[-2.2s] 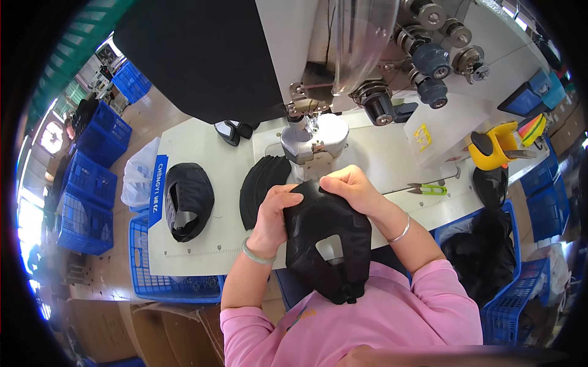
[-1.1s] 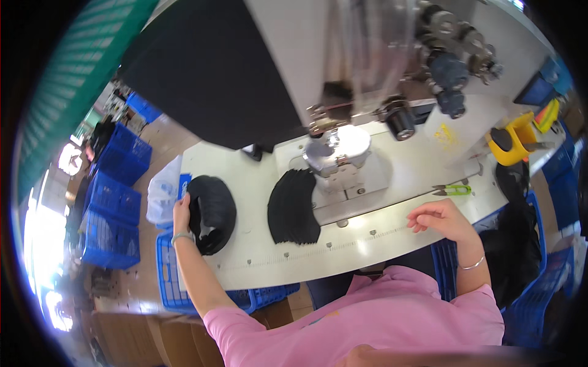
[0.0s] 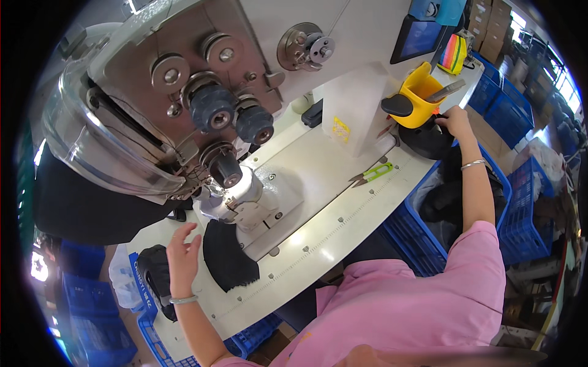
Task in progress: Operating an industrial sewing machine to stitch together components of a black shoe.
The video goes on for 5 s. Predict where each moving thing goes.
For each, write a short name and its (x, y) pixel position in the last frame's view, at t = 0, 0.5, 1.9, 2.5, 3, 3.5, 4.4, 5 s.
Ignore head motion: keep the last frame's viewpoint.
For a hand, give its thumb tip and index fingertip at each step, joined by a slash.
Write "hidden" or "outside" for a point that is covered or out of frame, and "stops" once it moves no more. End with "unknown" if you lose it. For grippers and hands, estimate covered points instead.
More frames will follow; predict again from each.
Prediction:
black shoe upper: (426, 138) (461, 171) (204, 220) (206, 210) (204, 215) (209, 212) (218, 217) (221, 212)
curved black fabric strip: (226, 257) (227, 253) (198, 251) (195, 244) (195, 238) (198, 238) (227, 259) (239, 250)
left hand: (196, 237)/(192, 224) (239, 238)/(227, 217) (232, 234)/(228, 210) (238, 232)/(232, 206) (226, 226)/(223, 208) (230, 224)/(227, 205) (225, 225)/(225, 207) (233, 225)/(227, 204)
right hand: (440, 121)/(444, 116) (474, 156)/(477, 139) (286, 194)/(251, 196) (283, 188)/(255, 192) (278, 196)/(251, 196) (277, 188)/(248, 188) (264, 218)/(246, 193) (264, 207)/(253, 186)

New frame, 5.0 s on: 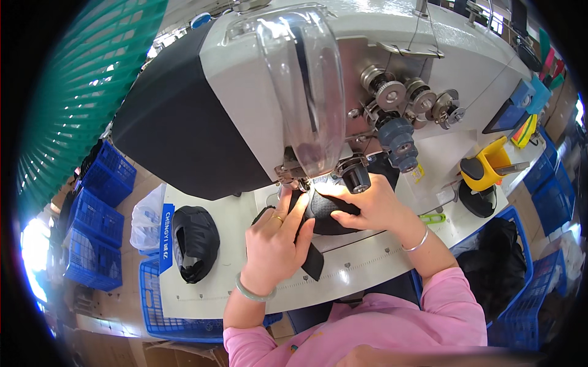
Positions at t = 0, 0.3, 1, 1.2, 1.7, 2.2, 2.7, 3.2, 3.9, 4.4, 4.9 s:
black shoe upper: (335, 211) (334, 209) (335, 200) (335, 199) (337, 219) (334, 199) (330, 196) (341, 191) (345, 189) (373, 175) (376, 175)
curved black fabric strip: (305, 246) (303, 240) (325, 232) (328, 232) (315, 209) (328, 229) (333, 226) (333, 219) (330, 216) (324, 218) (324, 211)
left hand: (299, 221)/(304, 200) (281, 236)/(300, 206) (292, 228)/(309, 205) (293, 224)/(306, 201) (291, 213)/(299, 197) (298, 220)/(306, 204) (298, 223)/(308, 204) (297, 215)/(307, 199) (299, 221)/(307, 204) (294, 219)/(303, 201) (299, 219)/(304, 202)
right hand: (332, 215)/(330, 193) (334, 210)/(335, 191) (338, 208)/(330, 187) (334, 217)/(318, 205) (340, 208)/(328, 202) (339, 230)/(328, 215) (333, 224)/(328, 210) (333, 213)/(323, 205) (334, 217)/(324, 199) (332, 219)/(319, 202) (341, 223)/(317, 208)

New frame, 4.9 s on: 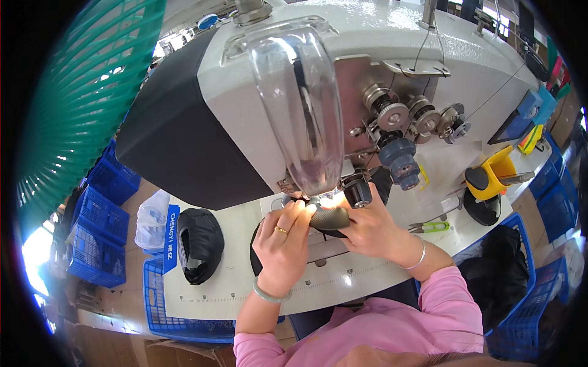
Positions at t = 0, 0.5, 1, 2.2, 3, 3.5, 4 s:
black shoe upper: (379, 183) (377, 185) (381, 191) (377, 195) (374, 196) (379, 197) (379, 195)
right hand: (344, 230)/(321, 215) (335, 233)/(323, 220) (333, 232)/(324, 218) (338, 237)/(321, 222) (319, 234)/(312, 219) (342, 238)/(324, 223) (339, 236)/(327, 223)

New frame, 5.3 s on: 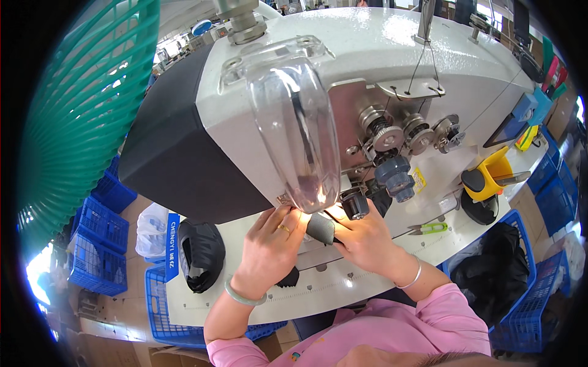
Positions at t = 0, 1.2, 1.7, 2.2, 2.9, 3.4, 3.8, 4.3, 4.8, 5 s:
curved black fabric strip: (320, 228) (320, 226) (310, 215) (316, 223) (315, 220) (310, 216) (311, 214) (309, 209) stops
left hand: (296, 232)/(305, 217) (295, 234)/(309, 216) (297, 226)/(299, 213) (300, 229)/(309, 215) (300, 233)/(307, 219) (299, 229)/(307, 216) (301, 228)/(306, 216) (297, 220)/(301, 211) stops
right hand: (335, 241)/(324, 226) (336, 240)/(318, 221) (334, 240)/(321, 222) (332, 238)/(321, 220) (332, 227)/(333, 210) (330, 223)/(332, 207) (329, 225)/(327, 208) (327, 229)/(328, 205) (329, 229)/(326, 200) (325, 226)/(324, 203)

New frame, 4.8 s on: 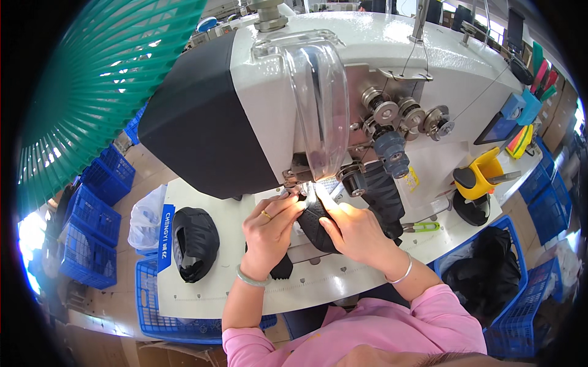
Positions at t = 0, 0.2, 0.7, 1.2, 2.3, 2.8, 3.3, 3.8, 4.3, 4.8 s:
black shoe upper: (369, 200) (368, 199) (341, 219) (330, 205) (362, 175) (341, 216) (313, 267) (324, 276) stops
curved black fabric strip: (306, 201) (305, 200) (305, 202) (296, 202) hidden hidden (299, 234) (314, 236) (314, 239) (310, 243)
left hand: (295, 213)/(300, 204) (294, 212)/(300, 203) (296, 209)/(302, 200) (299, 218)/(302, 199) (293, 212)/(288, 192) (238, 158)/(235, 150) (289, 237)/(281, 249) (304, 238)/(314, 249) (299, 235)/(312, 245) (306, 255)/(313, 251)
right hand: (323, 222)/(322, 194) (319, 219)/(319, 197) (323, 194)/(331, 189) (323, 181)/(317, 168) (336, 200)/(329, 192) (339, 179)/(336, 170) (304, 237)/(299, 233) (323, 223)/(321, 245) (322, 223)/(316, 243) (320, 231)/(320, 249)

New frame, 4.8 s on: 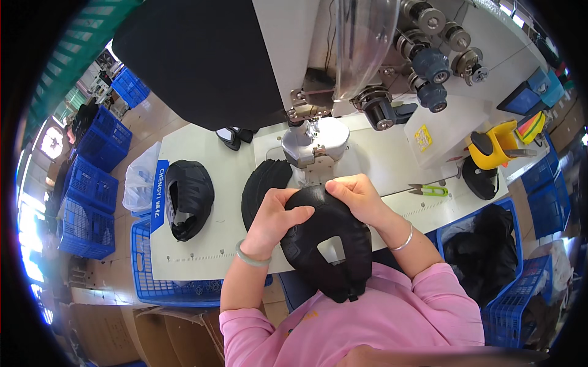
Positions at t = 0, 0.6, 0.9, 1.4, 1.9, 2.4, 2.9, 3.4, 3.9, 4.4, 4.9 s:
black shoe upper: (327, 233) (330, 237) (334, 239) (330, 241) (333, 242) (330, 241) (285, 230) (185, 198) stops
black shoe upper: (480, 179) (480, 179) (480, 179) (480, 179) (480, 179) (480, 179) (480, 179) (480, 179) (482, 181) (464, 223) (352, 206)
curved black fabric strip: (314, 195) (321, 199) (326, 202) (324, 204) (326, 209) (323, 207) (262, 188) (189, 170) (196, 167) (191, 167) (191, 167)
curved black fabric strip: (260, 189) (260, 189) (260, 189) (260, 189) (260, 189) (260, 189) (260, 189) (260, 189) (260, 189) (279, 196) (259, 158)
left hand: (310, 208)/(318, 204) (310, 202)/(322, 206) (317, 206)/(326, 213) (317, 208)/(327, 212) (319, 212)/(327, 217) (314, 209)/(326, 209) (248, 228)/(244, 205) (161, 172)/(162, 178) (177, 160)/(172, 147) (278, 194)/(271, 168) (254, 176)/(248, 150)
right hand: (326, 182)/(324, 203) (327, 198)/(333, 209) (324, 222)/(329, 219) (330, 214)/(322, 215) (332, 223)/(322, 221) (333, 208)/(322, 213) (342, 189)/(329, 192) (436, 202)/(431, 203) (495, 176)/(497, 175) (495, 210)/(487, 200) (362, 211)/(344, 203)

